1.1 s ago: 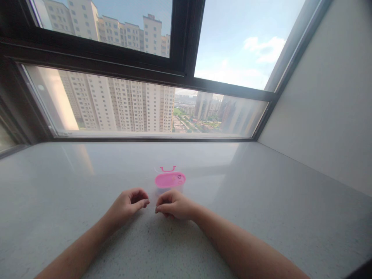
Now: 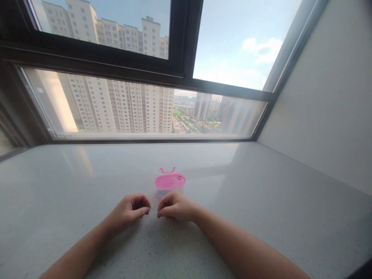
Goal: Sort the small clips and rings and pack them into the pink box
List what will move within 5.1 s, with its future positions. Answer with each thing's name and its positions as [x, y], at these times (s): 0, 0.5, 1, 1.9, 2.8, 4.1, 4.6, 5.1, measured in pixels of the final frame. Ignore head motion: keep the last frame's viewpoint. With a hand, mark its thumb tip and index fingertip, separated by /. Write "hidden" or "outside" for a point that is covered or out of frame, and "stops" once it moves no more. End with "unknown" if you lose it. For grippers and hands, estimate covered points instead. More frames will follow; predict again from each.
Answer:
left hand: [150, 209]/[149, 212] [149, 211]/[149, 213] [150, 210]/[149, 212] [149, 211]/[149, 213] [149, 211]/[149, 213] [148, 211]/[148, 213] [148, 211]/[148, 213] [143, 205]/[141, 206]

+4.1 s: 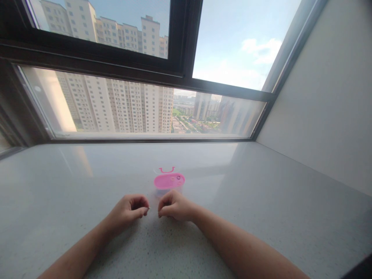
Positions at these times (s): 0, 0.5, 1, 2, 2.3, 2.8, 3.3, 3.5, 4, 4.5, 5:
left hand: [147, 210]/[147, 213] [147, 210]/[147, 212] [142, 205]/[140, 206] [143, 205]/[141, 206] [144, 204]/[142, 206] [145, 204]/[143, 205] stops

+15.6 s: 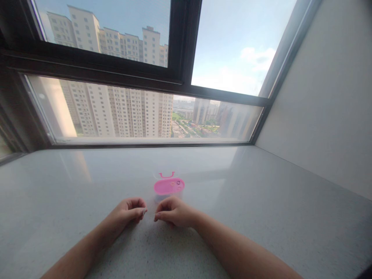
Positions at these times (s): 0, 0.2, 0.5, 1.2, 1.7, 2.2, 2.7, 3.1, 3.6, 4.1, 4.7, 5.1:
small silver metal clip: [155, 219] [155, 218] [155, 218] [156, 218] [156, 217] [156, 213] [158, 206] [157, 209] [155, 213] stops
right hand: [156, 218]/[155, 222] [155, 218]/[155, 221] [155, 219]/[156, 221] [155, 224]/[158, 220] [155, 223]/[159, 218] [155, 218]/[158, 214] [157, 211]/[158, 208] [156, 214]/[158, 211] [154, 217]/[158, 215] stops

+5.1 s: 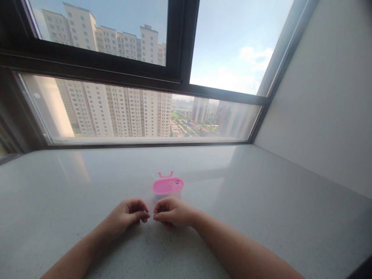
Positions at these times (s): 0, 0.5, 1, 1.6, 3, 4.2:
small silver metal clip: [146, 214] [147, 210] [147, 208] [147, 206] [150, 209] [151, 208]
left hand: [150, 213]/[149, 215] [150, 212]/[149, 213] [150, 209]/[148, 213] [150, 205]/[147, 210] [150, 210]/[149, 213] [152, 210]/[150, 214]
right hand: [153, 219]/[157, 218] [154, 219]/[156, 219] [153, 221]/[156, 218] [153, 221]/[157, 219] [154, 220]/[155, 220] [153, 210]/[149, 209]

